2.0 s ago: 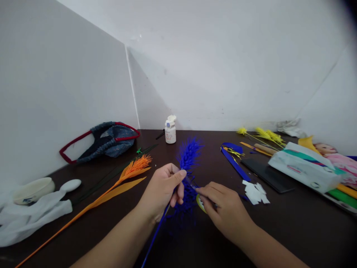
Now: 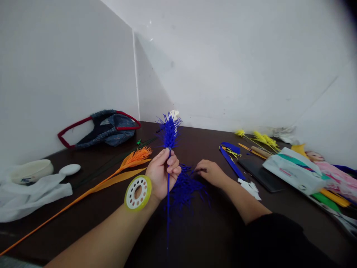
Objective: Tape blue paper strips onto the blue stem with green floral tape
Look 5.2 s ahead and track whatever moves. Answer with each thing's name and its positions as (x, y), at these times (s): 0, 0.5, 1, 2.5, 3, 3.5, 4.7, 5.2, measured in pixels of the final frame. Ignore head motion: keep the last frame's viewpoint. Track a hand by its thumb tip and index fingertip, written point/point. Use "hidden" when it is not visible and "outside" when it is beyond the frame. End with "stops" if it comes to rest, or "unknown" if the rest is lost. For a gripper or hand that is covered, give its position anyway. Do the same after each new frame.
blue paper wheat stalk: (169, 147) (173, 151) (173, 151) (180, 154) (175, 151) (174, 150) hidden hidden
yellow-green tape roll with white core: (138, 194) (142, 195) (140, 198) (149, 204) (182, 189) (179, 190) (159, 211) (140, 212)
left hand: (170, 150)/(172, 153) (174, 151)/(176, 156) (175, 151)/(176, 159) (182, 154)/(182, 162) (177, 152)/(180, 160) (177, 152)/(179, 159) unknown
right hand: (199, 169)/(194, 170) (195, 168)/(194, 169) (190, 151)/(191, 150) (197, 144)/(202, 141) unknown

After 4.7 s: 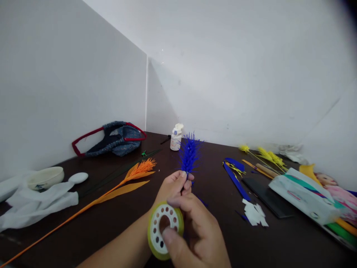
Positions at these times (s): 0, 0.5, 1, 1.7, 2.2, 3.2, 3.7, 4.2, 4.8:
yellow-green tape roll with white core: (165, 229) (148, 229) (160, 221) (173, 213) (175, 217) (202, 207) (167, 207) (146, 211) (146, 208)
small twisted blue paper strip: hidden hidden hidden hidden hidden hidden hidden (181, 179) (193, 170)
right hand: (165, 239)/(167, 208) (128, 260)/(147, 197) (172, 237)/(159, 227) (184, 179)/(184, 175) (192, 175)/(189, 175) (207, 209)/(203, 211) (158, 245)/(136, 244) (180, 184)/(180, 172) (193, 171)/(199, 169)

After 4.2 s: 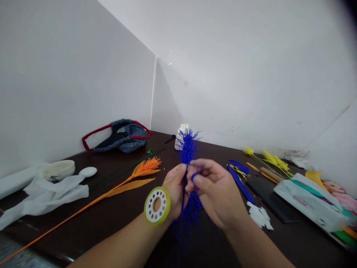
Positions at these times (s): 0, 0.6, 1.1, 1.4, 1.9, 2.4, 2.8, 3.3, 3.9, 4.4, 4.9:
blue paper wheat stalk: (186, 163) (188, 164) (190, 165) (190, 166) (191, 166) (191, 167) (199, 175) (202, 177) (203, 181) (205, 181) (208, 181)
yellow-green tape roll with white core: (157, 205) (157, 203) (157, 201) (156, 199) (157, 199) (157, 200) (179, 229) (217, 228) (217, 229) (215, 227) (220, 221)
small twisted blue paper strip: (195, 176) (203, 168) (199, 170) (197, 170) (195, 168) (194, 169) hidden hidden hidden hidden hidden
left hand: (188, 163)/(190, 173) (189, 165)/(193, 172) (191, 167)/(194, 174) (192, 167)/(194, 175) (193, 167)/(195, 174) (194, 168)/(193, 177) (197, 180)/(194, 187) (201, 178)/(196, 190) (201, 181)/(196, 192) (202, 181)/(198, 193) (211, 185)/(210, 202)
right hand: (194, 180)/(194, 169) (203, 169)/(209, 167) (203, 172)/(198, 171) (199, 172)/(195, 168) (198, 171)/(198, 169) (196, 170)/(199, 168) (206, 185)/(201, 186) (206, 185)/(206, 186) (207, 185)/(211, 196) (205, 185)/(207, 192) (210, 184)/(216, 192)

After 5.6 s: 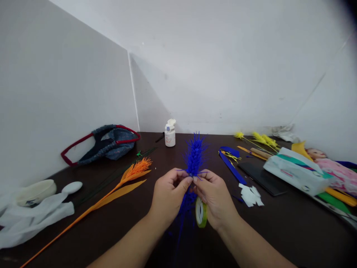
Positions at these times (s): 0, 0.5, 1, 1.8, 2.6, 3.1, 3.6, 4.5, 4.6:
blue paper wheat stalk: (193, 173) (182, 167) (165, 158) (173, 160) (169, 160) (171, 162) (171, 159) stops
yellow-green tape roll with white core: (201, 212) (199, 213) (193, 202) (149, 210) (142, 205) (145, 205) (145, 202) stops
black smartphone: (263, 177) (263, 177) (263, 177) (263, 177) (263, 177) (263, 177) (258, 173) (251, 167) (251, 167)
left hand: (191, 179)/(191, 178) (184, 171)/(182, 180) (168, 159)/(170, 164) (178, 161)/(178, 168) (172, 161)/(174, 166) stops
right hand: (191, 176)/(197, 180) (185, 178)/(183, 176) (182, 181)/(183, 176) (153, 212)/(151, 198) unknown

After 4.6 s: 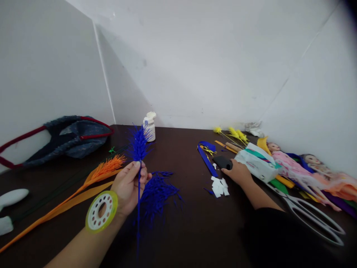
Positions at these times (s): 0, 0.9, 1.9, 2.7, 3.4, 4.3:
blue paper wheat stalk: (139, 161) (140, 161) (139, 161) (140, 161) (143, 163) (145, 165)
black smartphone: (223, 162) (231, 170) (228, 170) stops
left hand: (142, 162)/(143, 166) (143, 163)/(144, 166) (142, 162)/(143, 166) (142, 162)/(144, 167) (145, 164)/(146, 169) (147, 165)/(149, 172)
right hand: (223, 168)/(231, 160) (235, 170)/(237, 165) (233, 162)/(231, 161) (180, 176)/(174, 172) (173, 176)/(171, 174) (158, 164)/(153, 165)

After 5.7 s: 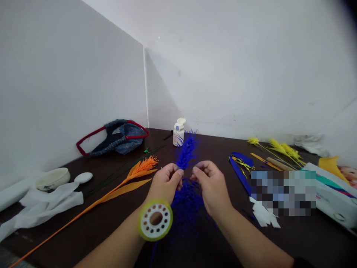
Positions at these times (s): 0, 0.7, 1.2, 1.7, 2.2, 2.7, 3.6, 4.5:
blue paper wheat stalk: (181, 168) (186, 173) (187, 174) (188, 174) (185, 172) (176, 167) (174, 164) (173, 163)
yellow-green tape roll with white core: (156, 220) (191, 206) (189, 210) (196, 205) (207, 222) (223, 195) (150, 210) (153, 211)
left hand: (184, 171)/(181, 180) (185, 174)/(181, 183) (186, 175)/(182, 185) (190, 176)/(190, 191) (185, 174)/(184, 188) (178, 169)/(179, 180) (175, 163)/(178, 171) (173, 164)/(177, 169)
right hand: (194, 168)/(196, 168) (185, 180)/(189, 179) (187, 176)/(191, 181) (188, 178)/(192, 179) (187, 194)/(185, 191) (208, 189)/(206, 186) (192, 181)/(185, 180) (196, 180)/(190, 177)

